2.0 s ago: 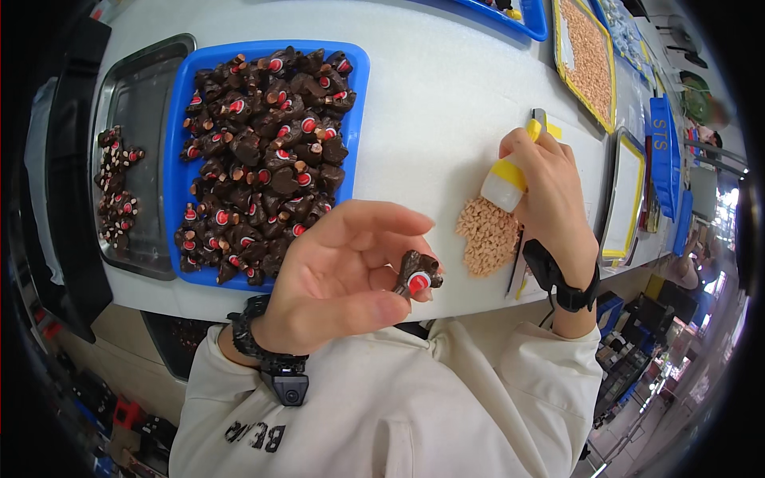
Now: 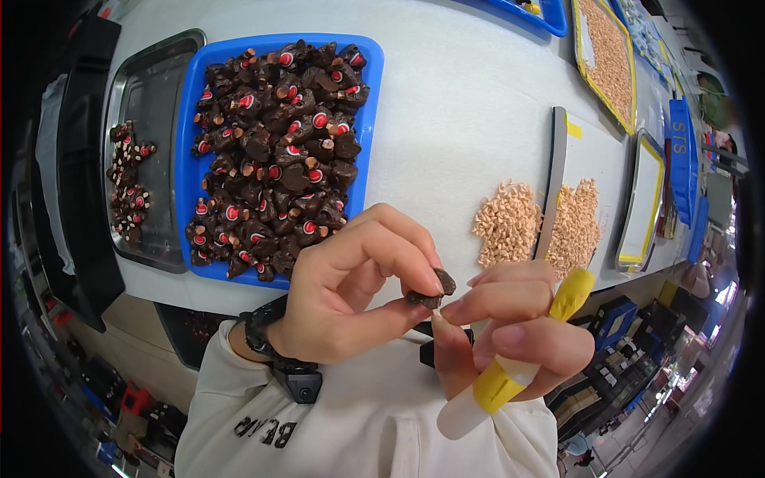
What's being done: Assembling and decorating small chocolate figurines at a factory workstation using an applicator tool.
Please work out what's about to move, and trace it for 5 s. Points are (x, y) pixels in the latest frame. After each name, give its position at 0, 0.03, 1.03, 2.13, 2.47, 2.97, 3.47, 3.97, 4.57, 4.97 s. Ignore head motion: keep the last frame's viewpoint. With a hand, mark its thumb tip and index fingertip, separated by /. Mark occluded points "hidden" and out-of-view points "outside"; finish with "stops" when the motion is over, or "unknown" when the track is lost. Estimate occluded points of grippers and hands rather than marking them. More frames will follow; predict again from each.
glue bottle with yellow tape: (507, 373) (505, 372) (555, 390) (545, 366) (546, 362) (549, 349) (552, 351) (553, 353) (555, 354) (545, 348)
tiny beige piece: (436, 312) (436, 311) (450, 276) (455, 282) (455, 280) (456, 276) (454, 275) stops
left hand: (420, 310)/(429, 289) (419, 309)/(429, 289) (414, 327)/(446, 250) (415, 318)/(457, 253) (417, 312)/(457, 247) (418, 318)/(456, 248) (417, 315)/(452, 250) (415, 311)/(453, 249) (409, 304)/(453, 243) (401, 302)/(446, 244)
right hand: (421, 342)/(474, 340) (420, 340)/(472, 339) (529, 477)/(537, 348) (571, 459)/(503, 329) (571, 455)/(500, 327) (584, 437)/(498, 319) (588, 436)/(503, 322) (595, 433)/(507, 322) (594, 432)/(512, 326) (579, 437)/(492, 319)

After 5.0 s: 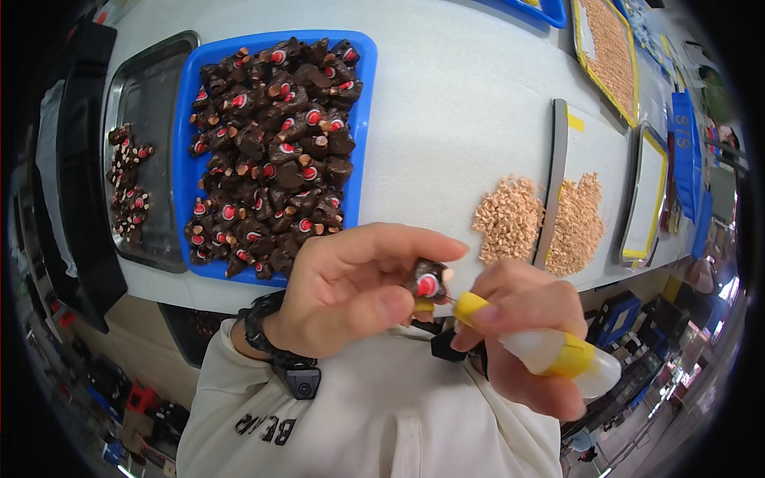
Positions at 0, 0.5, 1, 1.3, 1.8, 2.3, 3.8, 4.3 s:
glue bottle with yellow tape: (545, 349) (640, 348) (621, 297) (532, 333) (524, 325) (556, 370) (658, 383) hidden
brown figurine with red emblem: (428, 282) (403, 277) (439, 306) (445, 337) (441, 341) (434, 299) (430, 299) (403, 273)
tiny beige piece: (447, 275) (398, 265) (435, 311) (454, 341) (454, 342) (444, 294) (431, 285) (397, 245)
left hand: (397, 300)/(444, 240) (372, 307)/(398, 222) (418, 337)/(448, 276) (423, 361)/(471, 268) (414, 370)/(466, 256) (418, 344)/(452, 255) (416, 337)/(418, 265) (345, 283)/(377, 239)
right hand: (579, 440)/(491, 318) (634, 338)/(658, 293) (605, 270)/(617, 269) (469, 311)/(508, 306) (461, 314)/(488, 294) (482, 309)/(524, 335) (609, 446)/(664, 415) unknown

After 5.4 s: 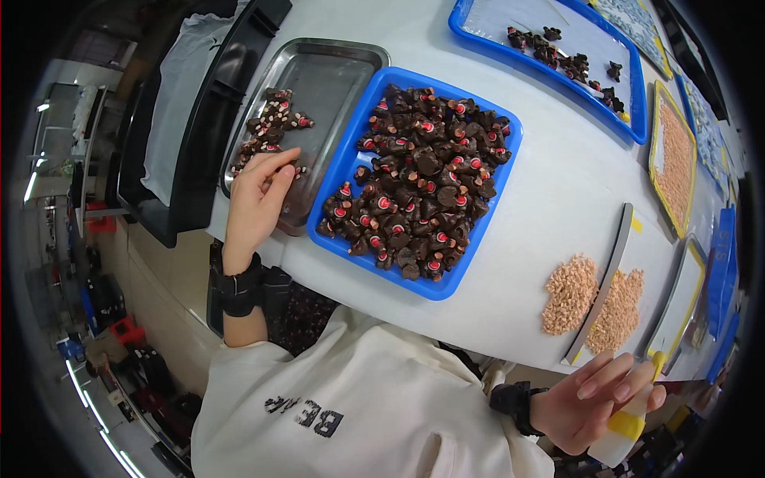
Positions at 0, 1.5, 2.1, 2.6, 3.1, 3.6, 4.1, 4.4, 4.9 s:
glue bottle with yellow tape: (631, 412) (605, 374) (625, 393) (615, 363) (602, 368) (591, 383) (584, 366) stops
brown figurine with red emblem: hidden hidden (497, 348) (525, 291) (521, 287) (515, 309) (514, 309) (514, 307) (514, 300)
left hand: (287, 166)/(297, 148) (390, 221)/(402, 196) (477, 372)/(504, 337) (509, 319)/(526, 277) (503, 310)/(534, 273) (509, 341)/(529, 290) (507, 341)/(528, 291) (506, 340)/(526, 289) (508, 334)/(524, 280)
right hand: (600, 414)/(649, 393) (564, 380)/(615, 330) (582, 403)/(626, 363) (605, 383)/(608, 348) (615, 432)/(600, 346) (599, 448)/(582, 360) (593, 427)/(571, 337) (591, 422)/(567, 336) (593, 418)/(564, 340)

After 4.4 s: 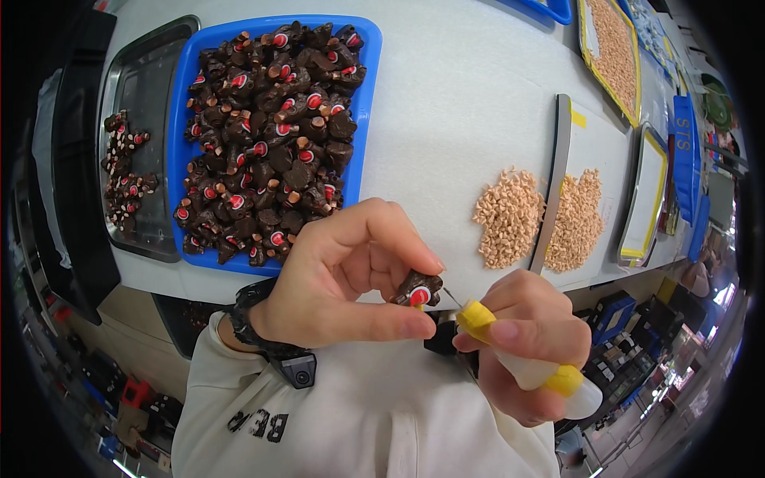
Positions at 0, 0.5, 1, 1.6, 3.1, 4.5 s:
glue bottle with yellow tape: (533, 364) (530, 371) (519, 263) (488, 241) (541, 320) (606, 258)
brown figurine with red emblem: (418, 290) (415, 283) (418, 261) (431, 276) (438, 276) (424, 299)
tiny beige piece: hidden hidden hidden hidden (449, 295) (432, 286)
left hand: (420, 334)/(429, 261) (418, 329)/(422, 251) (414, 316)/(421, 232) (415, 314)/(440, 242) (417, 306)/(419, 286) (421, 335)/(435, 276)
right hand: (553, 438)/(502, 329) (555, 434)/(498, 335) (503, 245)/(509, 231) (489, 238)/(483, 219) (447, 305)/(533, 288) (601, 241)/(613, 238)

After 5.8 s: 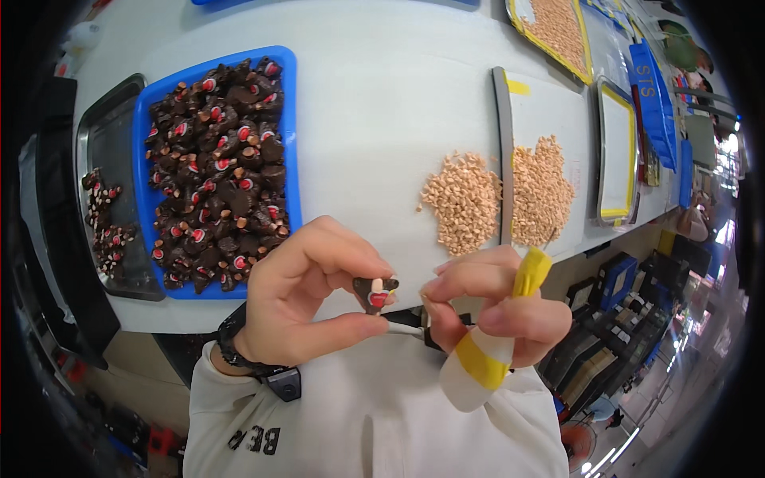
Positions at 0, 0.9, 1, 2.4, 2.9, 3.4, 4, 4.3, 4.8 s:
glue bottle with yellow tape: (493, 337) (455, 320) (460, 323) (524, 323) (506, 324) (504, 324) (480, 378) (498, 366) (477, 353)
brown figurine with red emblem: (375, 293) (374, 282) (372, 279) hidden hidden (116, 208) stops
brown figurine with red emblem: hidden hidden hidden hidden hidden (166, 225) (385, 310) (357, 281) (369, 273)
tiny beige piece: (377, 284) (386, 270) (377, 267) hidden hidden hidden hidden hidden hidden
left hand: (379, 328)/(374, 267) (382, 298)/(370, 265) (378, 302)/(362, 263) (222, 222)/(216, 195) (154, 244)/(144, 218) (172, 235)/(170, 208) (374, 354)/(394, 278) (363, 320)/(362, 245) (366, 315)/(375, 232)
right hand: (438, 307)/(478, 316) (398, 285)/(428, 286) (397, 289)/(431, 292) (483, 321)/(528, 265) (463, 325)/(504, 269) (460, 325)/(501, 268) (394, 368)/(478, 353) (483, 448)/(492, 340) (475, 455)/(486, 313)

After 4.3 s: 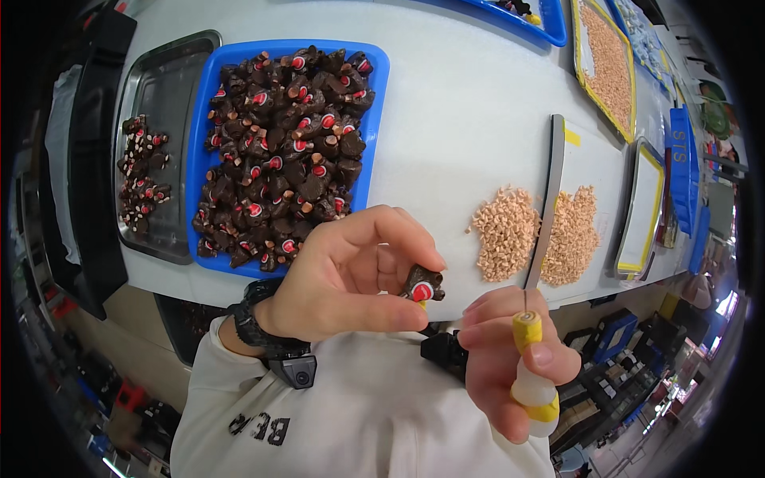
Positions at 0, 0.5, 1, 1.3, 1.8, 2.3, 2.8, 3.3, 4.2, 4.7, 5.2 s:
glue bottle with yellow tape: (534, 376) (523, 362) (523, 362) (516, 353) (513, 344) (514, 349) (514, 276) (477, 246) (509, 340) (496, 346) (591, 291)
brown figurine with red emblem: (422, 286) (433, 280) (427, 275) (425, 277) (424, 275) (420, 270) (417, 272) (418, 273) (428, 281) (427, 281) (410, 282)
left hand: (419, 323)/(434, 254) (422, 319)/(445, 244) (413, 313)/(429, 235) (411, 311)/(427, 237) (411, 312)/(424, 238) (407, 304)/(417, 229) (408, 303)/(405, 231) (409, 306)/(406, 233) (420, 320)/(426, 255) (423, 319)/(427, 248) (406, 324)/(425, 256)
right hand: (501, 454)/(541, 350) (499, 457)/(545, 326) (538, 450)/(505, 321) (540, 437)/(480, 312) (548, 412)/(468, 301) (552, 407)/(468, 307) (496, 264)/(502, 244) (480, 254)/(476, 228) (440, 296)/(477, 316) (435, 313)/(461, 315) (592, 276)/(603, 278)

